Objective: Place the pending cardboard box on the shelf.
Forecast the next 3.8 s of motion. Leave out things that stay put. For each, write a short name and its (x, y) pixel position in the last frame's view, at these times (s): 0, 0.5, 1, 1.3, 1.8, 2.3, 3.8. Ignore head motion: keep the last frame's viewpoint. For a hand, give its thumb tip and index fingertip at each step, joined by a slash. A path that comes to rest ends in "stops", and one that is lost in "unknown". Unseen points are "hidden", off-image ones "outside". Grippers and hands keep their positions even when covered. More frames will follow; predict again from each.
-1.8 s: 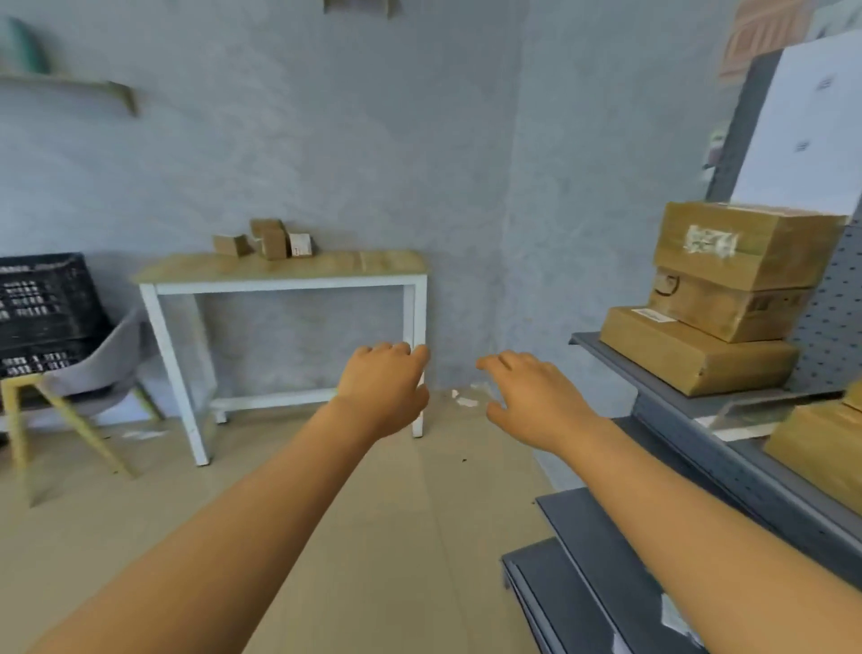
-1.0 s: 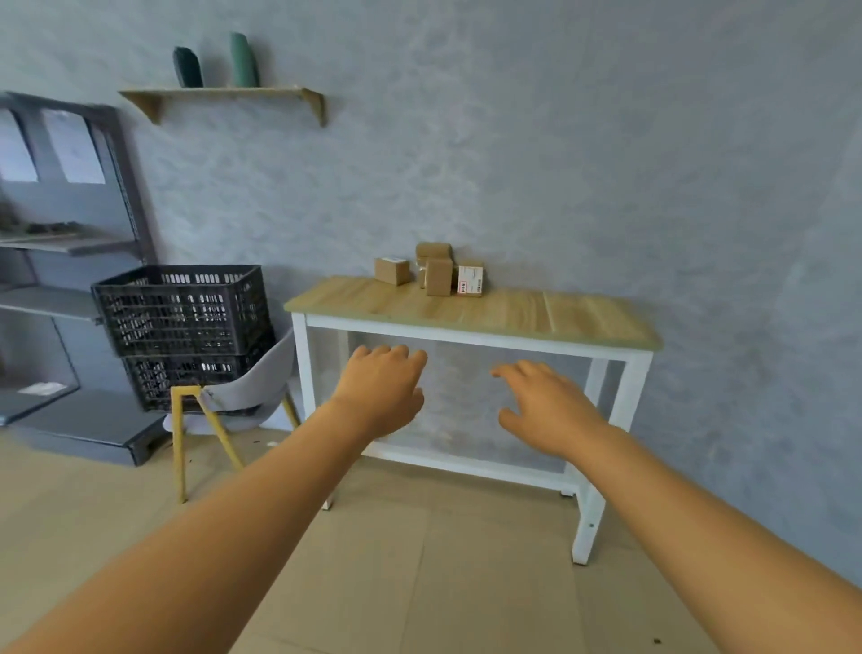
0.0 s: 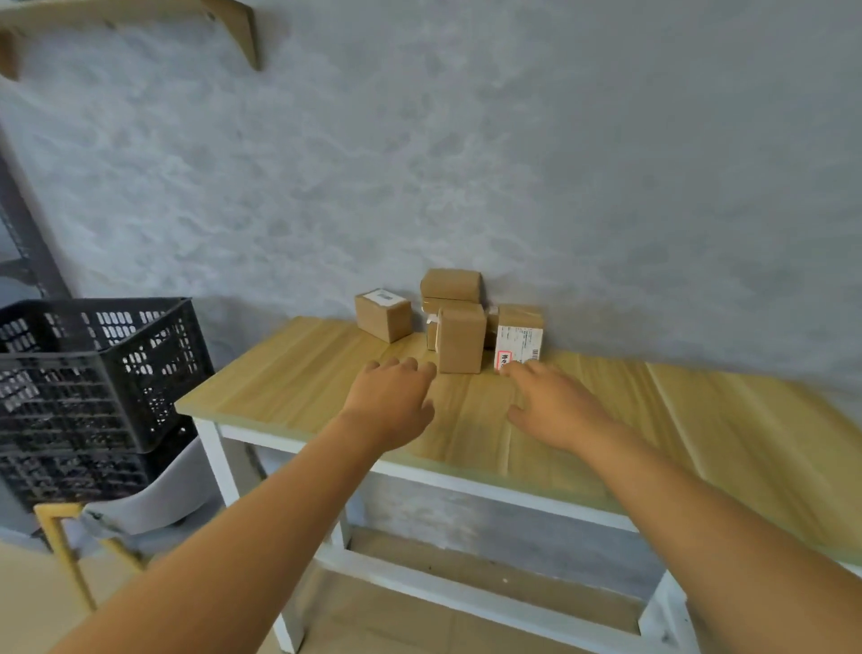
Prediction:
small cardboard box with 待处理 (pending) label: (519, 338) (519, 338) (521, 341) (523, 339) (504, 344) (513, 297) (503, 292)
left hand: (433, 395)/(429, 373) (465, 317)/(467, 304) (521, 326)/(514, 307) (521, 312)/(512, 305) (480, 285)/(476, 288) (466, 278)/(464, 280) (489, 270)/(489, 285)
right hand: (510, 406)/(504, 369) (529, 343)/(535, 320) (527, 336)/(535, 316) (526, 332)/(533, 337) (507, 348)/(510, 307) (512, 267)/(537, 262) (529, 271)/(532, 281)

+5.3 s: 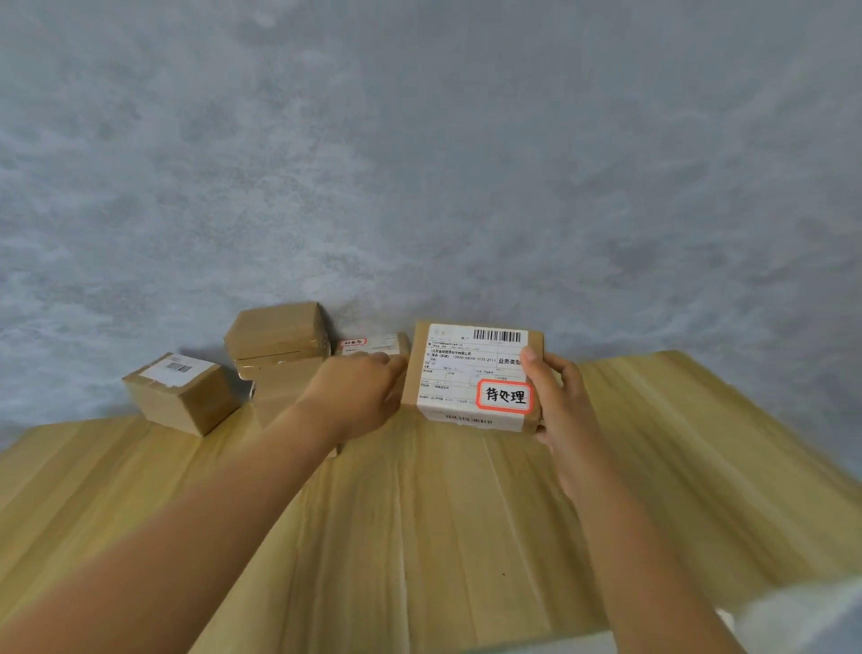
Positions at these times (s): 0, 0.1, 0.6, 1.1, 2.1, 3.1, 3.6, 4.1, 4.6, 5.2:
small cardboard box with 待处理 (pending) label: (474, 376) (501, 389) (816, 588) hidden hidden hidden hidden hidden hidden hidden
left hand: (403, 385)/(399, 369) (429, 388)/(426, 370) (632, 506)/(647, 461) unknown
right hand: (521, 354)/(526, 355) (550, 371)/(558, 373) outside unknown

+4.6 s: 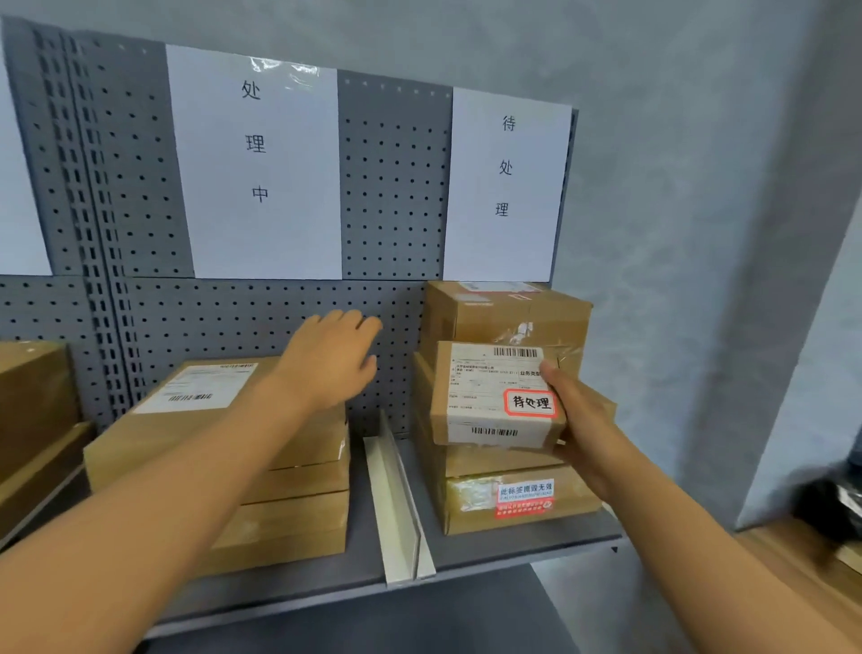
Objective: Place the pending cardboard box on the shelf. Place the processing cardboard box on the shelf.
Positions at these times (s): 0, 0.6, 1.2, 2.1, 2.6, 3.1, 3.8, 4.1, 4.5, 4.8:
small cardboard box with 待处理 (pending) label: (497, 394) (517, 268) (501, 269) hidden hidden hidden hidden hidden hidden hidden
left hand: (375, 348)/(379, 320) (397, 316)/(394, 292) (385, 314)/(375, 287) unknown
right hand: (541, 365)/(522, 377) (560, 239)/(534, 249) (545, 204)/(544, 203) outside unknown

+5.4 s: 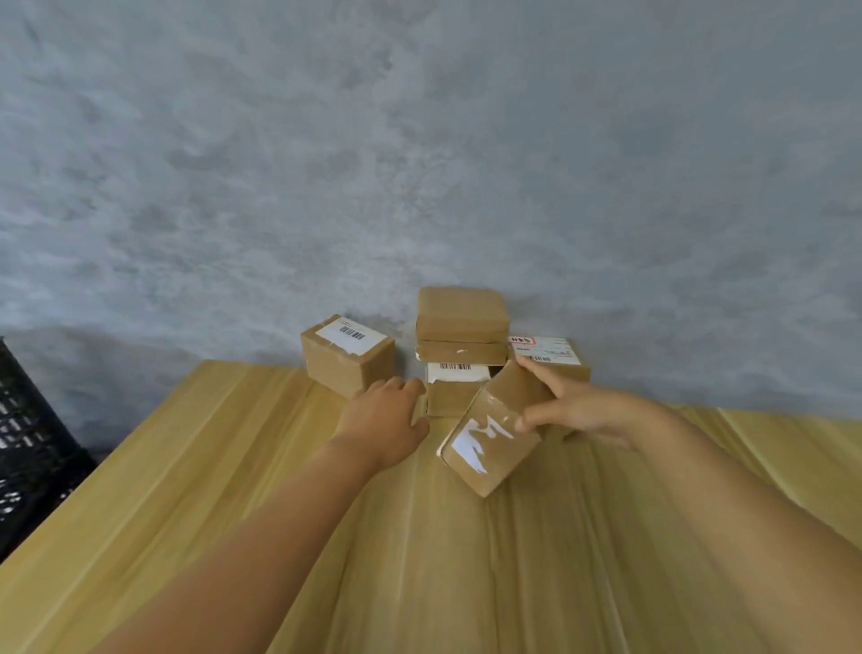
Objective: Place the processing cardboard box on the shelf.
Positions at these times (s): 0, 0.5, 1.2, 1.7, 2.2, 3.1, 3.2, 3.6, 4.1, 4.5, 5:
small cardboard box with 处理中 (processing) label and torn sticker: (494, 429) (541, 459) (531, 377) (565, 389) (689, 459) hidden hidden hidden hidden hidden hidden
left hand: (426, 411)/(422, 383) (443, 403)/(439, 375) (530, 343)/(531, 362) (555, 376)/(550, 396) (606, 434)/(605, 391) unknown
right hand: (514, 429)/(511, 357) (553, 434)/(554, 424) (551, 322)/(565, 287) (610, 360)/(600, 348) (769, 428)/(729, 429) unknown

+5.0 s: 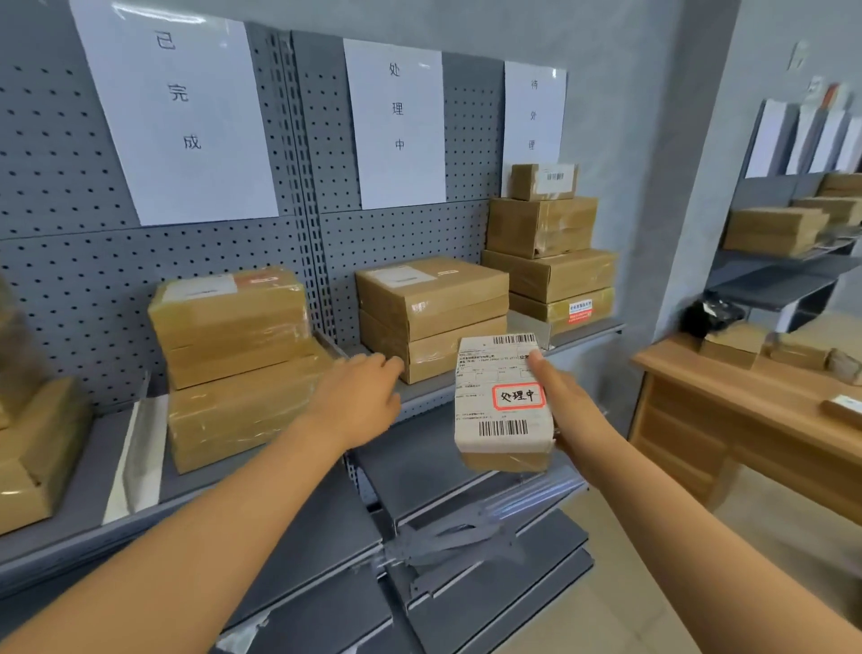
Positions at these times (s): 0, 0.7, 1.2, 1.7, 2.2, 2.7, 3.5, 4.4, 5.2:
small cardboard box with 处理中 (processing) label and torn sticker: (502, 401) (452, 261) (385, 259) (381, 259) (373, 262) (373, 262) hidden hidden hidden
left hand: (401, 386)/(397, 371) (390, 286)/(383, 273) (355, 293)/(344, 283) (361, 311)/(346, 299) (332, 349)/(307, 335) (145, 477)/(84, 454) unknown
right hand: (526, 355)/(509, 373) (466, 223)/(446, 248) (401, 223)/(391, 250) (404, 222)/(394, 254) (388, 217)/(389, 223) (211, 402)/(162, 382) unknown

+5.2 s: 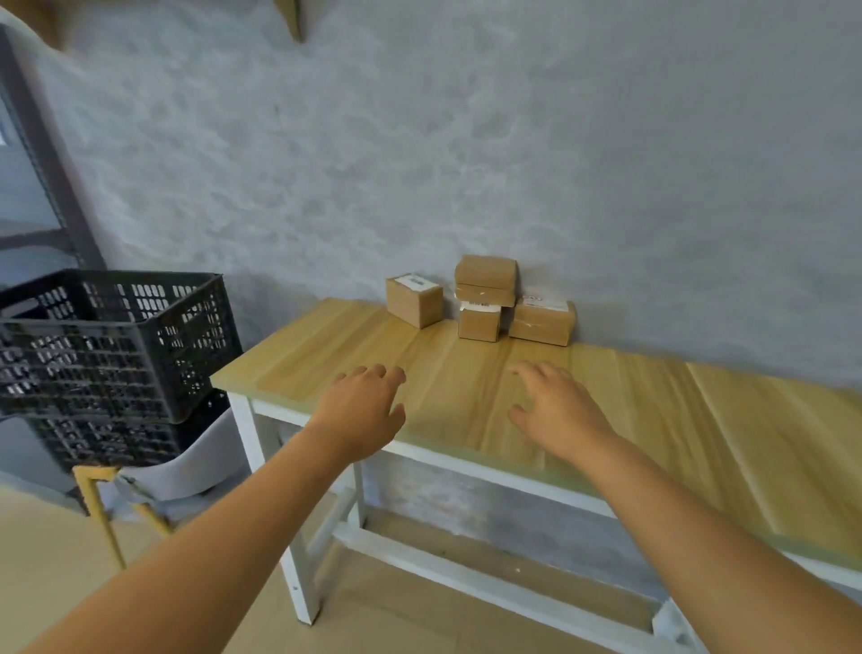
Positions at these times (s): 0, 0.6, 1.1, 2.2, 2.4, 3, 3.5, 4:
small cardboard box with 处理中 (processing) label: (486, 281) (486, 281) (484, 279) (441, 273) (434, 276) (433, 280) (443, 282) (475, 273)
left hand: (406, 396)/(405, 368) (417, 328)/(418, 320) (434, 320)/(436, 310) (427, 253)/(440, 278) (425, 271)/(432, 280) (419, 278)/(424, 279) (420, 260)/(438, 268) (435, 285)/(435, 283)
right hand: (509, 403)/(509, 361) (490, 308)/(501, 306) (501, 257)/(517, 288) (464, 298)/(449, 262) (452, 293)/(441, 269) (442, 283)/(447, 283) (451, 289)/(449, 296) (486, 273)/(479, 285)

